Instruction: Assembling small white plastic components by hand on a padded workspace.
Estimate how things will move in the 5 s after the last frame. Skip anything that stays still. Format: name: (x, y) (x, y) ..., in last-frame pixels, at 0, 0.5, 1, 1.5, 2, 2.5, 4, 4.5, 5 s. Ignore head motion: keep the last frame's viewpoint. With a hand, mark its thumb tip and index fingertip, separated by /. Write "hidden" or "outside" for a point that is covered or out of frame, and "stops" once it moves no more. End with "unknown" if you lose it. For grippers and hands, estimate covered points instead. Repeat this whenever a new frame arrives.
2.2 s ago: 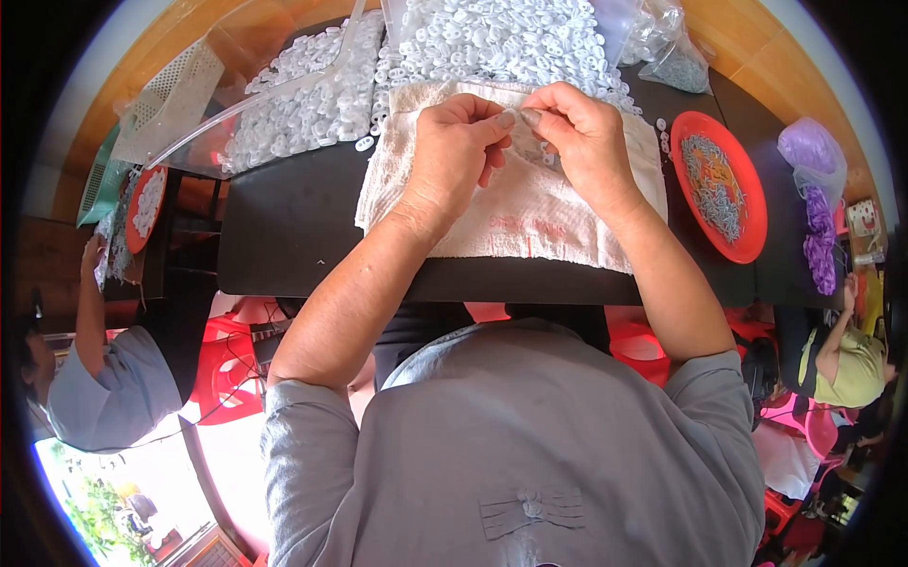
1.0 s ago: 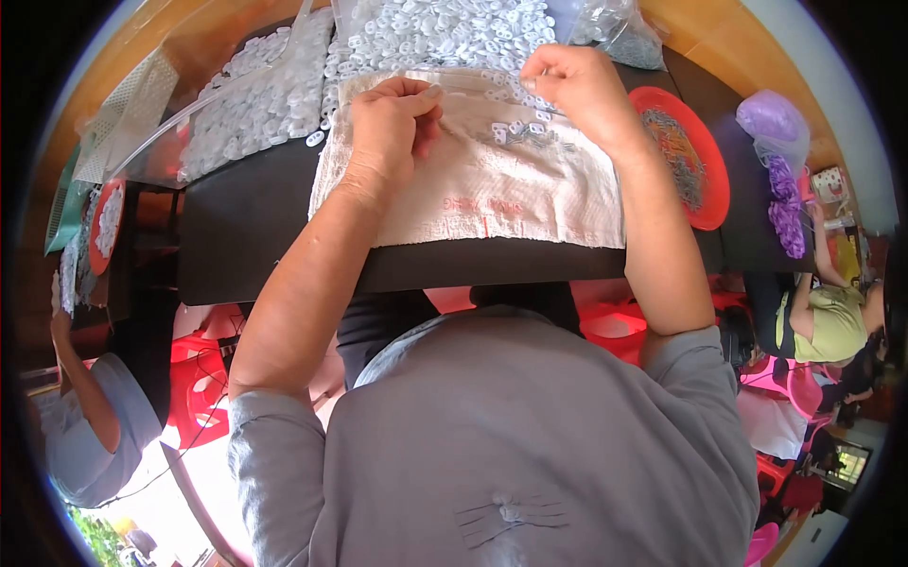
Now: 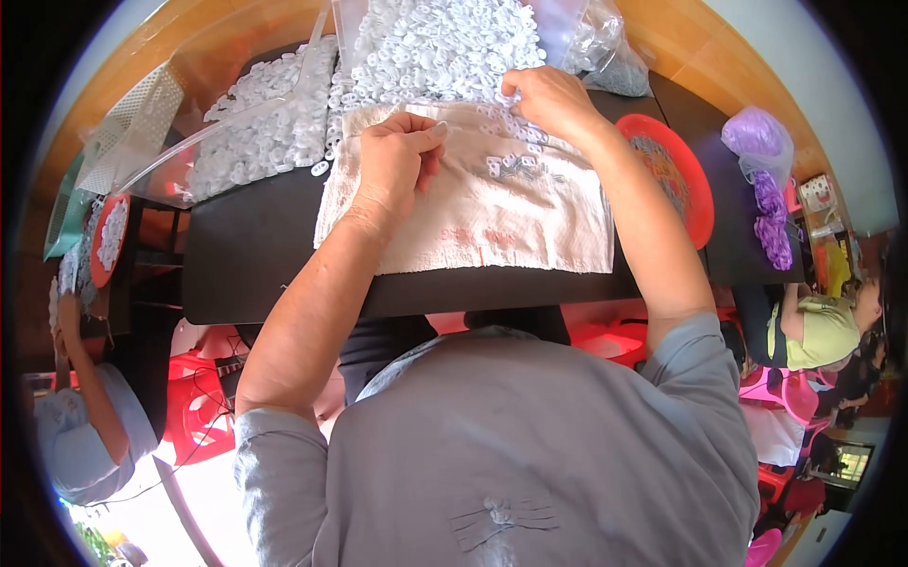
right hand: (520, 103)/(506, 91) (515, 100)/(507, 95) (494, 94)/(487, 83) (473, 109)/(462, 101) (500, 144)/(491, 142) (469, 168)/(459, 170) (466, 184)/(472, 181) (443, 196)/(436, 190) (478, 116)/(471, 119)

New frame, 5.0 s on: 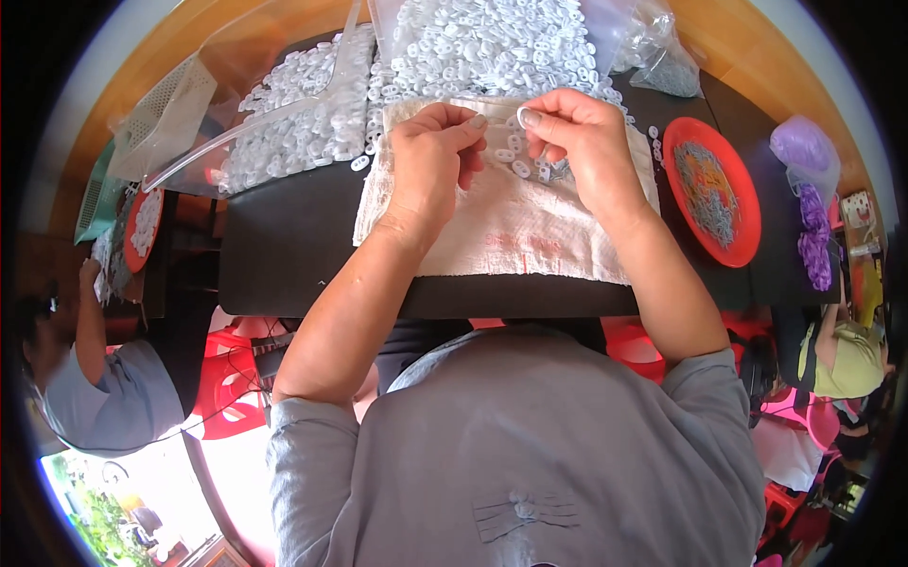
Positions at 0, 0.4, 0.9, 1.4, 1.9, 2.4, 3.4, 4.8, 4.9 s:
small white plastic button: (524, 116) (517, 118) (517, 120) (515, 120) (506, 118) (513, 128) (510, 132) (521, 119) (525, 117)
left hand: (482, 120)/(482, 125) (494, 125)/(491, 131) (495, 126)/(492, 132) (496, 128)/(491, 135) (501, 129)/(497, 133) (525, 145)/(510, 117) (538, 150)/(514, 124) (506, 125)/(504, 134) (509, 128)/(507, 136)
right hand: (527, 115)/(520, 118) (525, 113)/(517, 120) (524, 113)/(516, 120) (522, 115)/(516, 119) (522, 115)/(509, 120) (530, 123)/(520, 136) (520, 120)/(514, 139) (525, 115)/(522, 128) (526, 112)/(526, 128)

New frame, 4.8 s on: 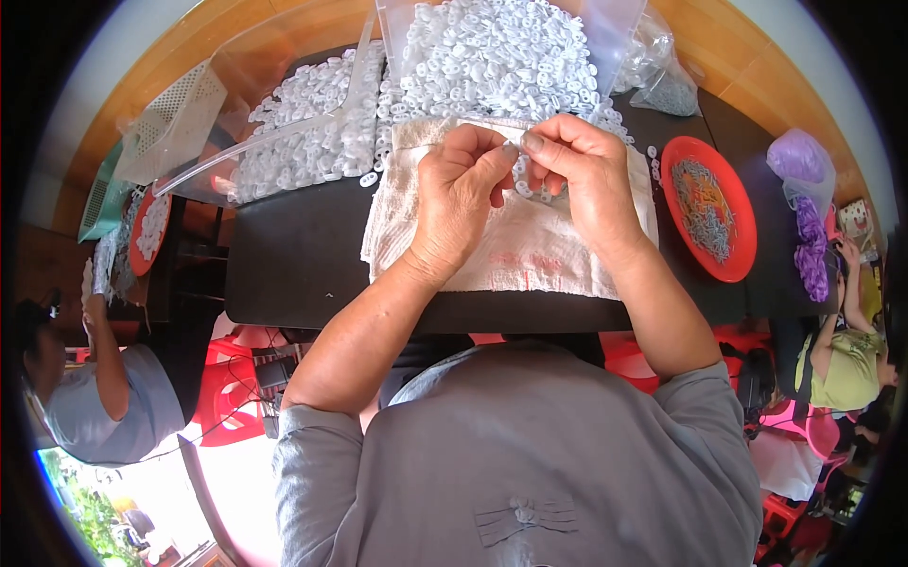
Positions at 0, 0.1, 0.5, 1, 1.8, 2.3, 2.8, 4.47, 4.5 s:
left hand: (511, 146)/(509, 155) (513, 149)/(511, 157) (512, 152)/(509, 160) (506, 139)/(507, 151) (502, 145)/(502, 157) (500, 145)/(499, 153) (468, 127)/(465, 132) (532, 180)/(524, 152) (532, 183)/(523, 155)
right hand: (529, 137)/(526, 150) (530, 134)/(529, 149) (523, 143)/(523, 156) (527, 132)/(526, 152) (520, 134)/(517, 160) (519, 133)/(519, 147) (489, 212)/(494, 204) (535, 147)/(537, 169) (535, 148)/(536, 170)

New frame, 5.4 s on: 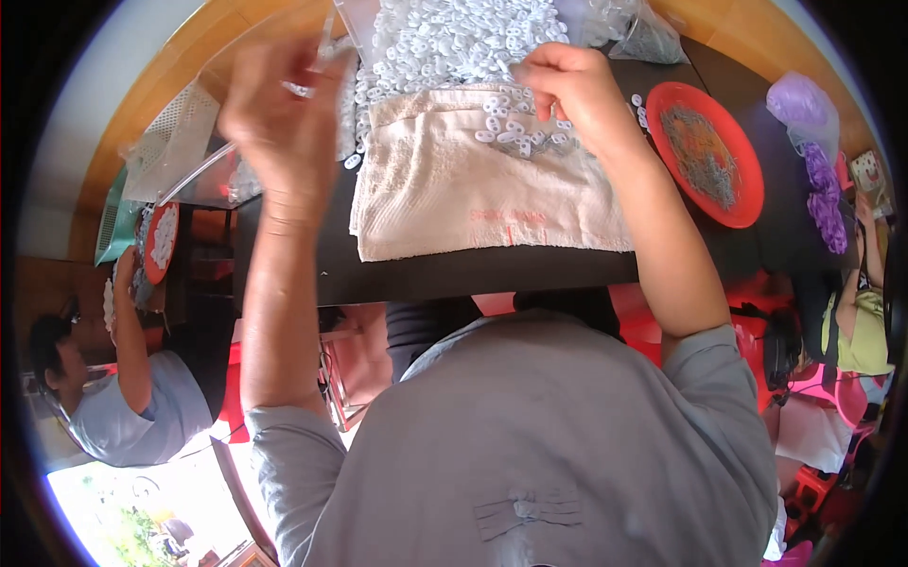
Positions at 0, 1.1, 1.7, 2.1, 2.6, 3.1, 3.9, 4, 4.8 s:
left hand: (348, 57)/(327, 40) (482, 97)/(487, 103) (487, 98)/(486, 108) (468, 116)/(467, 121) (466, 152)/(465, 149) (471, 148)/(465, 147) (449, 113)/(454, 114) stops
right hand: (514, 72)/(522, 83) (505, 117)/(507, 107) (508, 102)/(507, 102) (530, 149)/(521, 141) (526, 132)/(519, 131) (518, 129)/(517, 126) (490, 116)/(487, 112) (489, 113)/(486, 110) (495, 109)/(487, 102)

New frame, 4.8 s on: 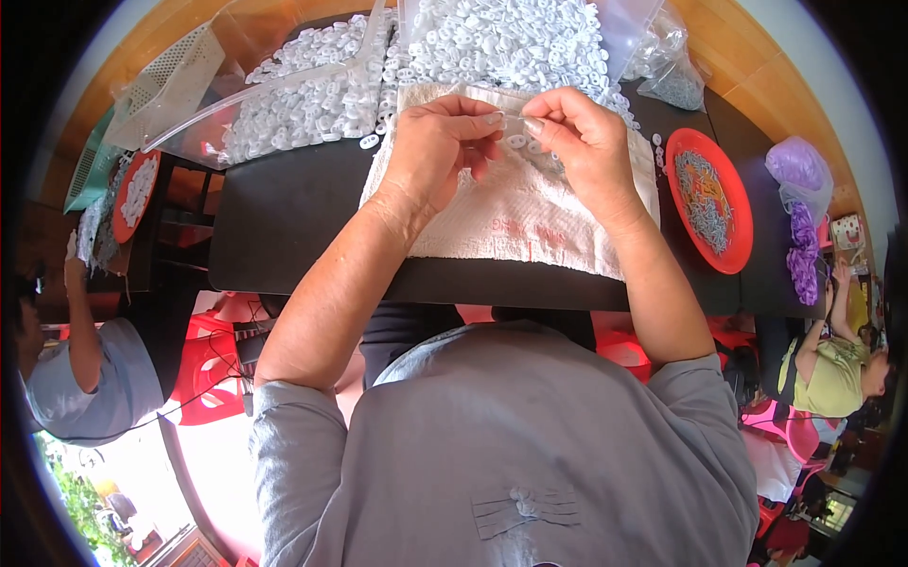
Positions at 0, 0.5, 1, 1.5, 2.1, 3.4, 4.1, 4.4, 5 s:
thin metal pin: (514, 116) hidden hidden hidden hidden (540, 108) (529, 116) (530, 115) hidden
left hand: (494, 118)/(495, 119) (483, 122)/(482, 120) (474, 147)/(472, 143) (493, 139)/(486, 141) (492, 103)/(500, 108) (526, 109)/(529, 115) (517, 113)/(521, 118) (523, 109)/(522, 115) (512, 108)/(512, 114)
right hand: (536, 121)/(530, 112) (531, 147)/(523, 140) (536, 155)/(533, 152) (536, 153)/(533, 150) (499, 185)/(502, 178) (555, 105)/(551, 104) (541, 115)/(536, 115) (541, 110)/(536, 111) (532, 110)/(528, 113)

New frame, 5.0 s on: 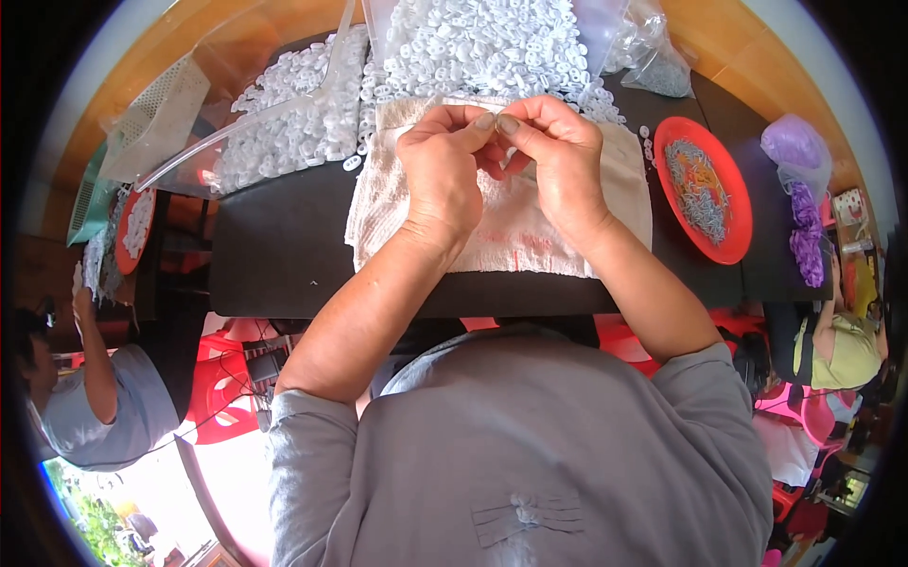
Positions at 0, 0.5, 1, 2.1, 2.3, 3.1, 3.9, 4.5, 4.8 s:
small white plastic button: hidden hidden hidden hidden hidden (508, 102) (524, 109) (522, 124) (511, 126)
left hand: (488, 115)/(487, 122) (496, 118)/(498, 124) (476, 105)/(478, 109) (443, 90)/(446, 94) (450, 92)/(452, 93) (492, 104)/(493, 109) (532, 121)/(523, 104) (537, 137)/(521, 118) (525, 136)/(508, 119)
right hand: (507, 116)/(504, 120) (518, 109)/(511, 112) (530, 92)/(527, 92) (502, 154)/(499, 150) (486, 181)/(482, 175) (520, 97)/(512, 105) (540, 101)/(533, 115) (531, 110)/(528, 139) (533, 111)/(525, 144)

